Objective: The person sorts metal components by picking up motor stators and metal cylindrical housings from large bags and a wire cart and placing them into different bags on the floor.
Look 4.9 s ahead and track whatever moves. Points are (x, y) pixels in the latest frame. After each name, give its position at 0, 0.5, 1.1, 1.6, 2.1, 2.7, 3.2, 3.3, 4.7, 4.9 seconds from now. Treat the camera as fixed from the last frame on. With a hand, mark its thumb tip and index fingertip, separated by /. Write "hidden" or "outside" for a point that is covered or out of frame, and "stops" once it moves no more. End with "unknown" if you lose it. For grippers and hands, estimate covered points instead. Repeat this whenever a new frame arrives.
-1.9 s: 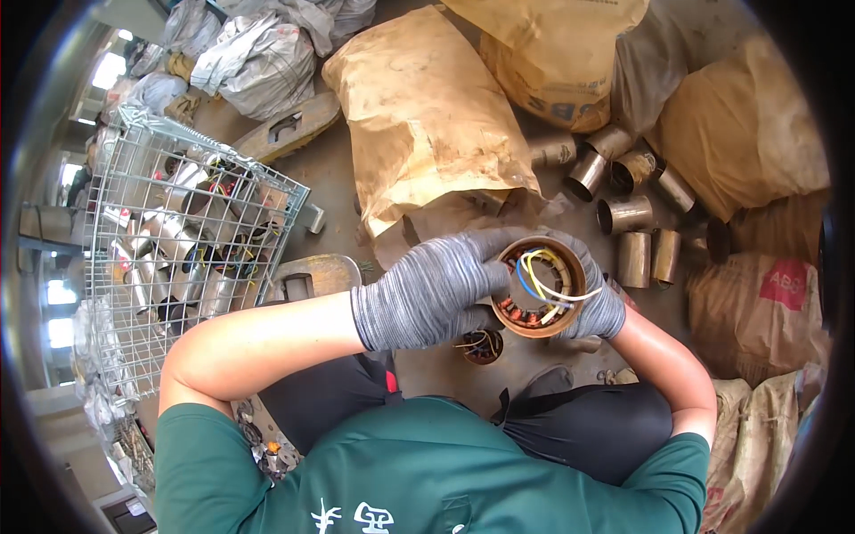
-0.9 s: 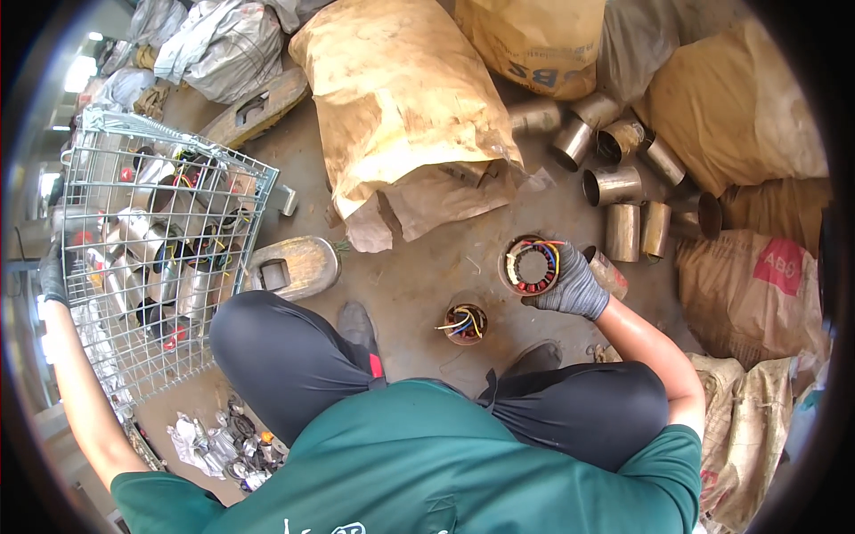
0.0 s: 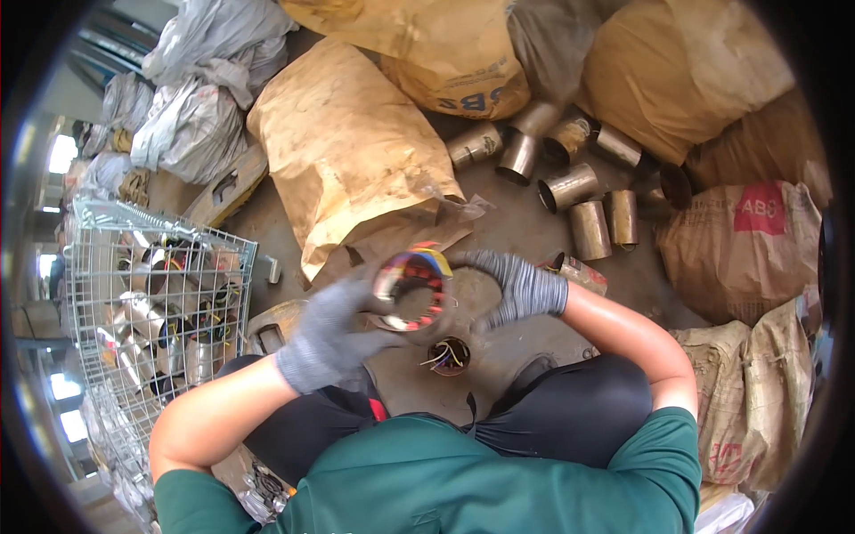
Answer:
steel motor stator with red coils: (412, 291) (55, 295) hidden hidden hidden hidden hidden hidden hidden hidden
steel motor stator with green wire: (568, 187) (562, 188) (539, 179) (499, 208) (468, 248) (330, 265) (150, 250) (74, 271) hidden hidden
steel motor stator with yellow wire: (590, 230) (590, 230) (590, 230) (590, 230) (590, 230) (565, 239) (565, 215) (550, 196) (480, 262) (399, 252)
left hand: (402, 342)/(386, 312) (50, 331)/(56, 321) (61, 277)/(55, 254) (409, 271)/(478, 253) (439, 268)/(458, 203) (323, 271)/(339, 223) (117, 279)/(133, 245) (63, 312)/(67, 289) (447, 316)/(458, 299) (320, 305)/(341, 282)
right hand: (477, 333)/(450, 258) (550, 194)/(589, 161) (569, 183)/(541, 160) (556, 185)/(482, 189) (519, 208)/(455, 270) (566, 248)/(585, 213) (555, 234)/(574, 194) (537, 226)/(551, 180) (478, 315)/(479, 221) (481, 286)/(468, 210)

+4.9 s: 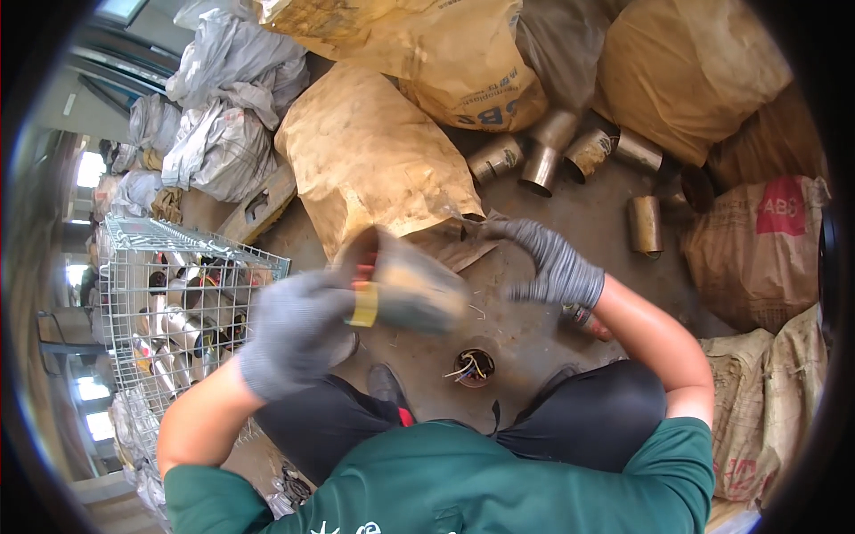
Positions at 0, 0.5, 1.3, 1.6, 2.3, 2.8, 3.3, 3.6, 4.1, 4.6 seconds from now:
steel motor stator with yellow wire: (401, 283) (96, 315) hidden hidden hidden hidden hidden hidden hidden hidden
steel motor stator with blue and yellow wires: (494, 159) (496, 148) (535, 178) (509, 234) (72, 298) hidden hidden hidden hidden hidden
steel motor stator with worn label: (588, 154) (588, 154) (588, 154) (588, 154) (586, 152) (588, 177) (519, 257) (502, 285) (487, 300) (477, 306)
left hand: (344, 322)/(362, 301) (82, 341)/(90, 341) (335, 262)/(331, 241) (468, 279)/(483, 235) (68, 340)/(65, 333) (87, 301)/(79, 295) (466, 307)/(499, 248) (461, 312)/(474, 297) (437, 343)/(461, 336) (445, 337)/(464, 321)
right hand: (502, 301)/(487, 226) (483, 166)/(475, 149) (522, 221)/(542, 154) (501, 284)/(509, 190) (577, 168)/(603, 143) (597, 178)/(606, 152) (539, 248)/(528, 222) (515, 284)/(511, 250) (510, 295)/(501, 266) (504, 292)/(485, 260)

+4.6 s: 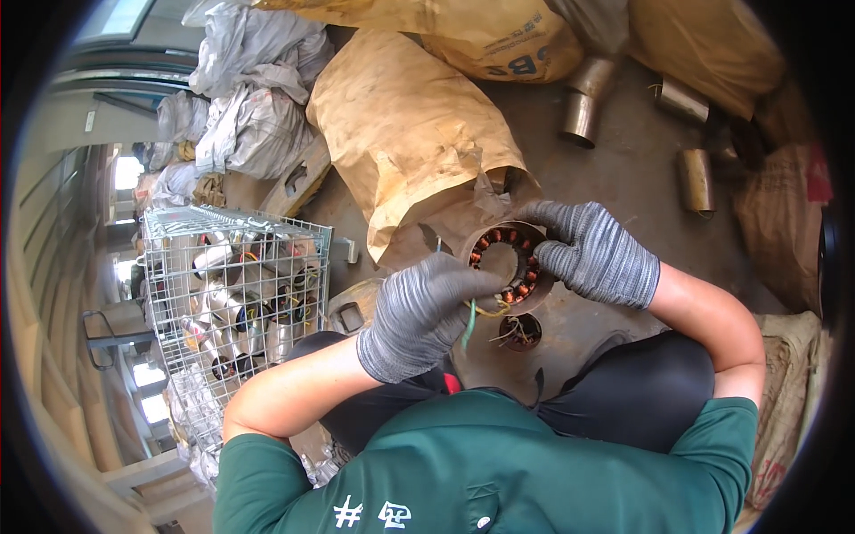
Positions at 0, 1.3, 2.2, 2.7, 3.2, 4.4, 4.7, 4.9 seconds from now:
steel motor stator with worn label: (505, 264) (538, 268) (554, 264) stops
steel motor stator with white connector: (592, 76) (592, 76) (603, 71) (615, 95) (513, 164) (506, 162) (466, 176) (426, 164)
left hand: (477, 300)/(496, 282) (483, 327)/(493, 306) (476, 314)/(482, 286) (504, 289)/(523, 246) (516, 260)/(506, 189) (517, 273)/(515, 239) (517, 261)/(511, 231) (461, 229)/(457, 215)
right hand: (541, 250)/(520, 216) (552, 262)/(555, 249) (595, 81)/(630, 83) (652, 91)/(620, 90) (562, 158)/(526, 170) (568, 174)/(518, 191) (557, 177)/(505, 208) (552, 197)/(511, 228)

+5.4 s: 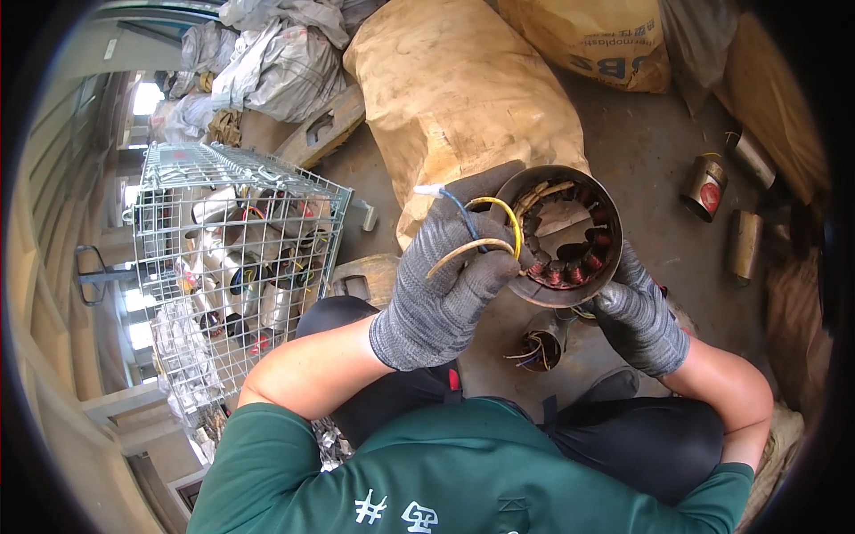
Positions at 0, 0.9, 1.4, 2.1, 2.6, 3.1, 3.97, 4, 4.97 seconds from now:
steel motor stator with white connector: (557, 236) (557, 246) (579, 262) (564, 246) (208, 173) (114, 242) hidden hidden hidden
steel motor stator with red label: (753, 160) (753, 160) (753, 160) (753, 160) (744, 151) (731, 151) (625, 245) (621, 252) (123, 251)
left hand: (511, 278)/(510, 267) (516, 316)/(533, 273) (544, 306)/(579, 249) (538, 331)/(577, 276) (161, 234)/(166, 200) (110, 258)/(113, 260) (505, 314)/(569, 280) (527, 318)/(594, 289) (114, 246)/(111, 242)
right hand: (607, 289)/(578, 227) (617, 281)/(589, 209) (629, 279)/(573, 220) (602, 292)/(580, 209) (735, 143)/(731, 143) (743, 155)/(744, 169) (655, 223)/(616, 189) (649, 230)/(606, 193) (733, 238)/(759, 216)

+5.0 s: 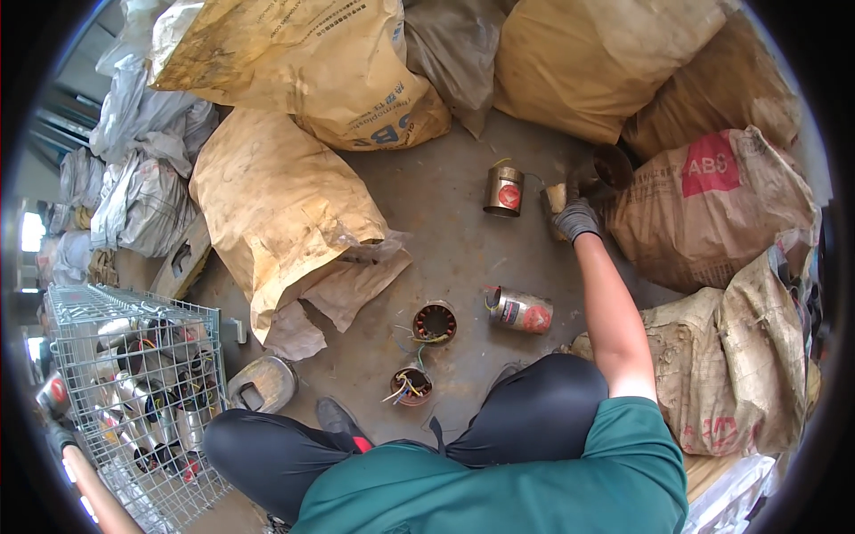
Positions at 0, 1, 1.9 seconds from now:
steel motor stator with green label: (558, 207) (391, 246) (323, 328)
left hand: (44, 389)/(40, 386) (351, 312)/(390, 291) (298, 364)/(289, 343)
right hand: (556, 213)/(575, 181) (438, 199)/(392, 217) (394, 273)/(377, 327)

